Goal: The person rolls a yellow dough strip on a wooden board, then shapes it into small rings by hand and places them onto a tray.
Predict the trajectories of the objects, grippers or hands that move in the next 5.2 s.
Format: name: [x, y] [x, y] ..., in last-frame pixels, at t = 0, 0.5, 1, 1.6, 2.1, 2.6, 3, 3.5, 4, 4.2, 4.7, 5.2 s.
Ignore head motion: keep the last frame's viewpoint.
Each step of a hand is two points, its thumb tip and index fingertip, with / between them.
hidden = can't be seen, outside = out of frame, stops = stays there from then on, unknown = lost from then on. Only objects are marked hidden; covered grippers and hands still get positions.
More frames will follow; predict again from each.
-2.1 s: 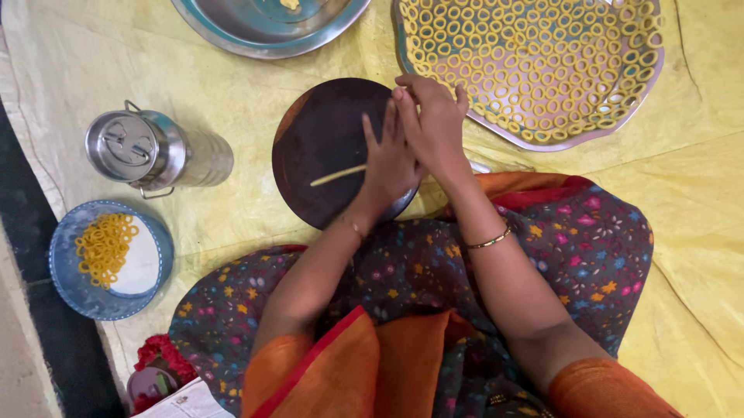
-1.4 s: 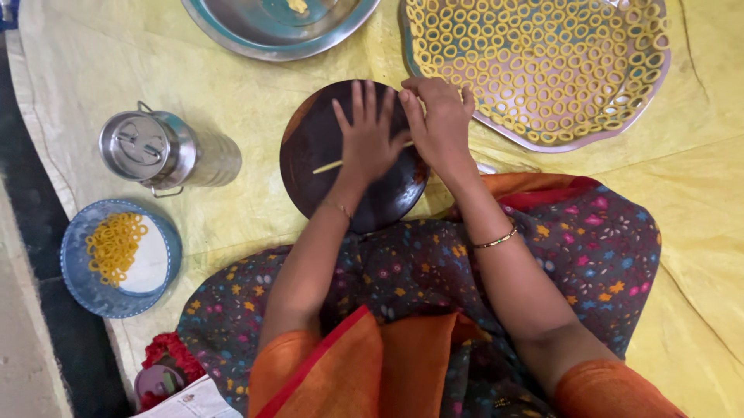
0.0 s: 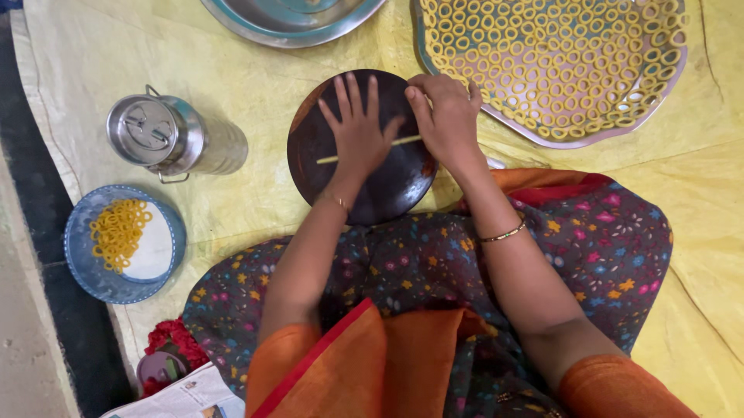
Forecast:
yellow dough strip: [371, 150] [370, 146] [370, 156] [372, 177] [364, 152] [368, 162] [366, 167] [358, 141] [371, 189] [366, 166] [373, 180] [358, 143]
left hand: [401, 119]/[371, 78] [426, 114]/[417, 73] [424, 130]/[409, 88] [401, 190]/[384, 141] [365, 123]/[339, 79] [372, 141]/[348, 97] [372, 177]/[356, 129] [351, 113]/[318, 74] [395, 210]/[387, 160] [382, 156]/[359, 110] [405, 213]/[401, 163] [398, 138]/[377, 89]
right hand: [411, 89]/[412, 86] [415, 88]/[414, 82] [406, 92]/[407, 85] [406, 91]/[407, 86] [402, 99]/[406, 94] [400, 101]/[405, 95] [399, 101]/[403, 97] [398, 102]/[402, 97] [402, 98]/[403, 95] [401, 99]/[404, 95] [403, 98]/[405, 92] [406, 92]/[406, 90]

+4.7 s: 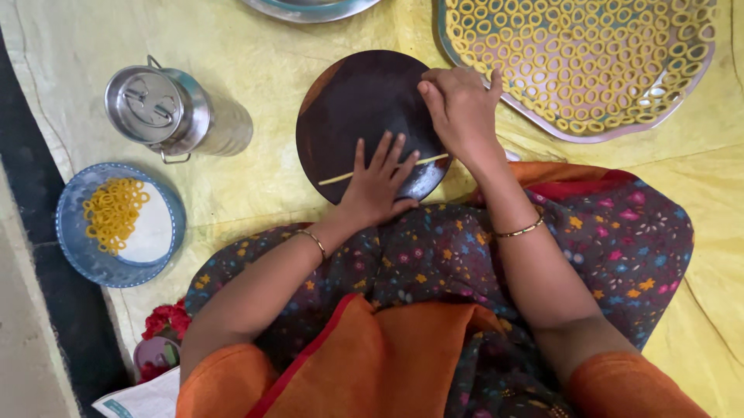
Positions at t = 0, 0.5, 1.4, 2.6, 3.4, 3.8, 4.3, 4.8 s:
yellow dough strip: [385, 170] [371, 131] [379, 137] [385, 143] [386, 141] [387, 153] [378, 131] [389, 173]
left hand: [416, 205]/[415, 153] [412, 128]/[393, 75] [439, 113]/[418, 64] [451, 100]/[439, 55] [445, 111]/[433, 66] [440, 141]/[421, 92] [398, 82]/[368, 39] [419, 187]/[400, 139]
right hand: [426, 84]/[427, 79] [430, 79]/[429, 76] [481, 46]/[464, 45] [451, 62]/[444, 58] [445, 65]/[441, 62] [444, 65]/[439, 63] [438, 66]/[436, 67] [434, 70]/[431, 69]

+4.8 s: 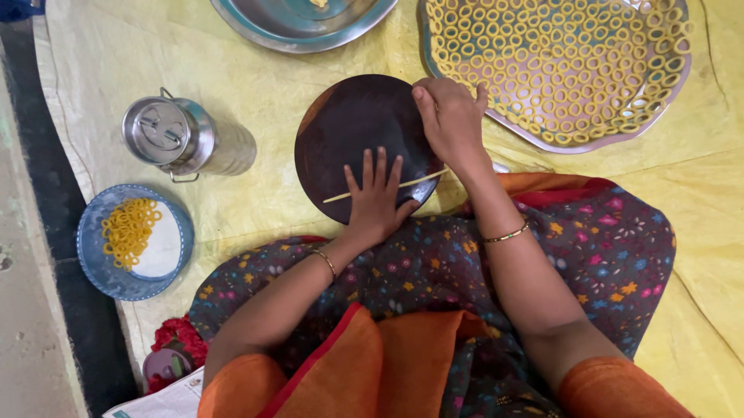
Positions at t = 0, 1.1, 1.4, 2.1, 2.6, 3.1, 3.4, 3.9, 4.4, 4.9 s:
yellow dough strip: [386, 187] [376, 174] [366, 145] [367, 157] [378, 186] [365, 148] [374, 175] [366, 140] [376, 183] [364, 142]
left hand: [415, 200]/[395, 155] [372, 173]/[348, 128] [359, 121]/[333, 76] [363, 141]/[337, 99] [383, 205]/[367, 155] [340, 111]/[310, 76] [367, 192]/[350, 145] [345, 123]/[313, 85] [370, 205]/[353, 157] [329, 104]/[298, 71]

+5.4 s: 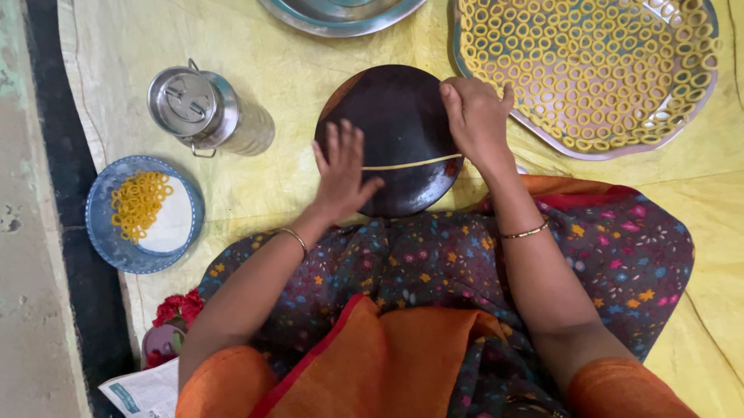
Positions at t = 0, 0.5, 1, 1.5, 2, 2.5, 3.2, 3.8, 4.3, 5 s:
yellow dough strip: [391, 167] [389, 164] [384, 144] [387, 164] [381, 141] [385, 165] [387, 169] [386, 151] [388, 171] [391, 171]
left hand: [382, 179]/[354, 131] [366, 162]/[331, 123] [372, 132]/[343, 93] [379, 162]/[355, 120] [382, 118]/[355, 76] [357, 182]/[314, 143] [373, 207]/[339, 165] [399, 111]/[361, 73] [425, 177]/[407, 127] [434, 177]/[421, 128]

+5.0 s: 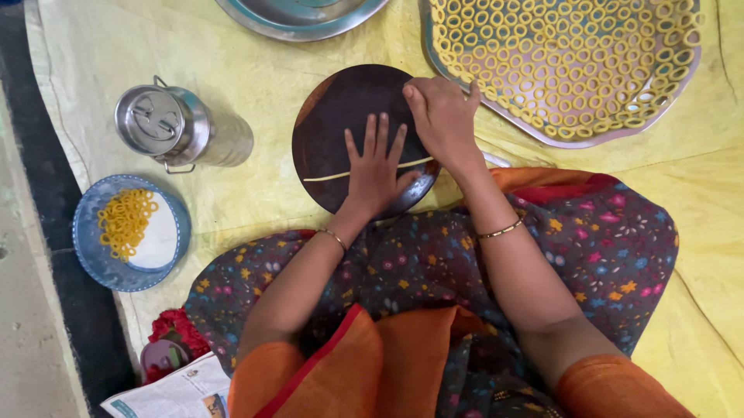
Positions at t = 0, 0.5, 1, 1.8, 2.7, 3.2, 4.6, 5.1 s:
yellow dough strip: [375, 170] [371, 145] [372, 139] [370, 130] [373, 133] [385, 143] [384, 126] [377, 132]
left hand: [419, 172]/[402, 124] [412, 116]/[387, 70] [418, 91]/[387, 48] [442, 82]/[414, 33] [467, 75]/[443, 30] [419, 189]/[408, 159] [413, 223]/[406, 219] [346, 179]/[339, 165]
right hand: [410, 88]/[411, 89] [508, 43]/[485, 36] [543, 29]/[511, 23] [541, 28]/[510, 21] [536, 27]/[507, 20] [518, 29]/[517, 19] [439, 134]/[444, 127] [451, 116]/[448, 100]

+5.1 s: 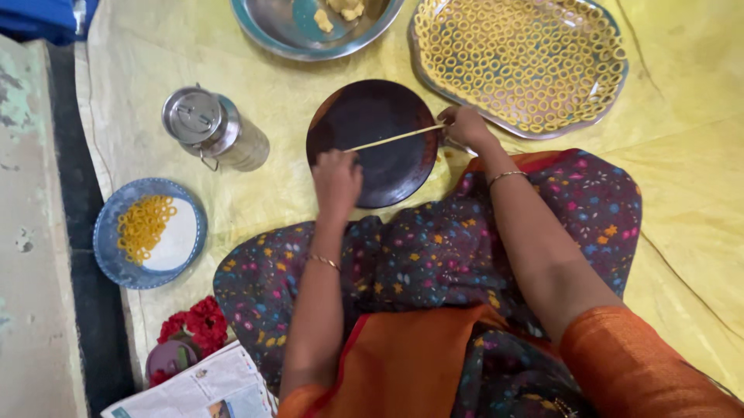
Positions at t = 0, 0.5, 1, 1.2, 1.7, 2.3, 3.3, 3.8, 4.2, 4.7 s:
yellow dough strip: [385, 140] [392, 138] [388, 139] [394, 136] [396, 132] [390, 131] [401, 146] [396, 137] [407, 153] [398, 135]
left hand: [360, 168]/[355, 156] [342, 150]/[341, 146] [336, 151]/[335, 149] [335, 154]/[331, 148] [460, 141]/[447, 99] [464, 100]/[447, 64] [466, 126]/[453, 90] [453, 91]/[435, 58] [470, 150]/[459, 111] [443, 88]/[423, 57]
right hand: [446, 131]/[442, 119] [455, 123]/[454, 119] [449, 121]/[448, 115] [458, 111]/[459, 104] [527, 21]/[533, 15] [532, 6]/outside [516, 14]/[522, 1] [508, 22]/[514, 10] [504, 21]/[509, 13] [499, 25]/[503, 19]

